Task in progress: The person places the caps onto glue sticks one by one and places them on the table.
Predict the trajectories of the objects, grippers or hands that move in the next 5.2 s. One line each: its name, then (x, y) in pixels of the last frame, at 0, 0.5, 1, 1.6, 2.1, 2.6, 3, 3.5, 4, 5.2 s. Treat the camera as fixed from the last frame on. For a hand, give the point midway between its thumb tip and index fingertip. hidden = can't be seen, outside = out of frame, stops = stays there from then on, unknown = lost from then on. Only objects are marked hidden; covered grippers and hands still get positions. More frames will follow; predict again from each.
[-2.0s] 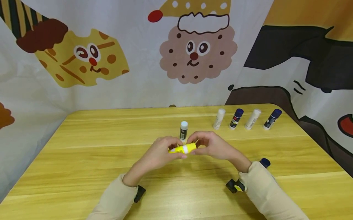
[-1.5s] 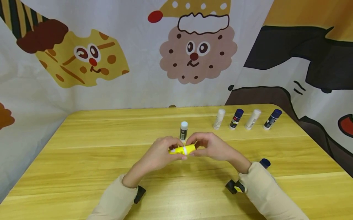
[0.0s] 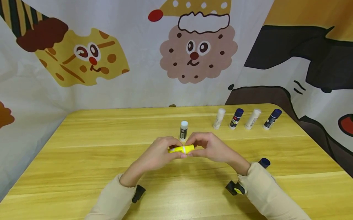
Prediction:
yellow glue stick: (178, 150) (178, 150) (178, 149) (178, 149) (178, 149) (180, 147) (185, 146) (193, 141) (203, 132) (205, 123)
yellow glue stick cap: (190, 149) (189, 148) (188, 149) (188, 148) (188, 147) (192, 144) (197, 141) (206, 134) (213, 126) (211, 116)
left hand: (186, 155) (186, 155) (186, 155) (186, 154) (187, 153) (184, 150) (180, 149) (175, 148) (171, 148) (164, 147)
right hand: (188, 152) (187, 152) (186, 153) (186, 152) (189, 150) (192, 147) (197, 144) (206, 136) (212, 127) (210, 115)

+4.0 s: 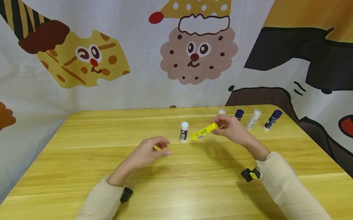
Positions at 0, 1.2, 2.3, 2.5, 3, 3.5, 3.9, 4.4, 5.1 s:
yellow glue stick: (203, 133) (205, 124) (201, 122) (202, 123) (201, 122) stops
yellow glue stick cap: (213, 127) (211, 117) (206, 114) (205, 114) (203, 114) stops
left hand: (172, 149) (165, 148) (163, 147) (162, 146) (162, 146) (164, 145) (167, 141) (170, 138) (174, 134)
right hand: (213, 128) (211, 116) (205, 114) (204, 114) (203, 113) stops

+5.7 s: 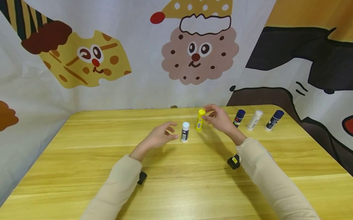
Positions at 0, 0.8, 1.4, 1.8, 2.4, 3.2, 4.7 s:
left hand: (179, 130) (185, 130) (186, 131) stops
right hand: (204, 112) (212, 113) (228, 124) (241, 134) (257, 140) (265, 153) (269, 163)

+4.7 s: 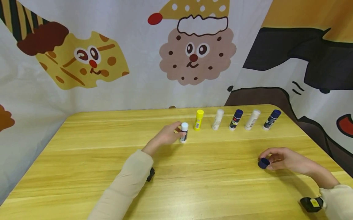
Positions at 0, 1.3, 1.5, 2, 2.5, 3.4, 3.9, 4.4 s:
dark blue glue stick: (184, 133) (181, 134) (180, 134) (178, 137) (177, 139) (175, 144) stops
dark blue glue stick cap: (264, 163) (258, 156) (255, 155) (246, 149) (231, 143) (204, 141) (196, 141) (192, 143)
left hand: (186, 129) (184, 133) (183, 133) (182, 134) (182, 136) (181, 143) (179, 146) (181, 148)
right hand: (266, 163) (261, 157) (258, 156) (247, 150) (231, 145) (203, 143) (196, 144) (192, 145)

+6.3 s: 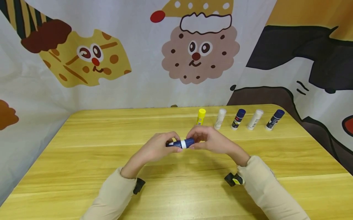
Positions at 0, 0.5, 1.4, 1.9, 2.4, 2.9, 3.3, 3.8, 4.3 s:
dark blue glue stick cap: (190, 142) (189, 142) (188, 144) (186, 144) (186, 142) (185, 142) (184, 141) (184, 139) (185, 137)
left hand: (182, 148) (182, 147) (183, 148) (182, 149) (182, 146) (181, 146) (180, 145) (180, 143) (175, 139)
right hand: (189, 144) (189, 144) (187, 147) (185, 147) (186, 145) (185, 144) (184, 143) (184, 141) (185, 138)

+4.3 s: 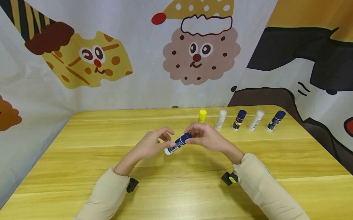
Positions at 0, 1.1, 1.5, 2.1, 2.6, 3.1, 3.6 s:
dark blue glue stick: (176, 145) (182, 134) (182, 131) (181, 126) (180, 123) stops
dark blue glue stick cap: (186, 137) (186, 124) (185, 121) (184, 117) (182, 114) stops
left hand: (176, 140) (159, 138) (154, 140) (150, 141) (148, 141) stops
right hand: (186, 139) (185, 124) (184, 120) (182, 116) (181, 113) stops

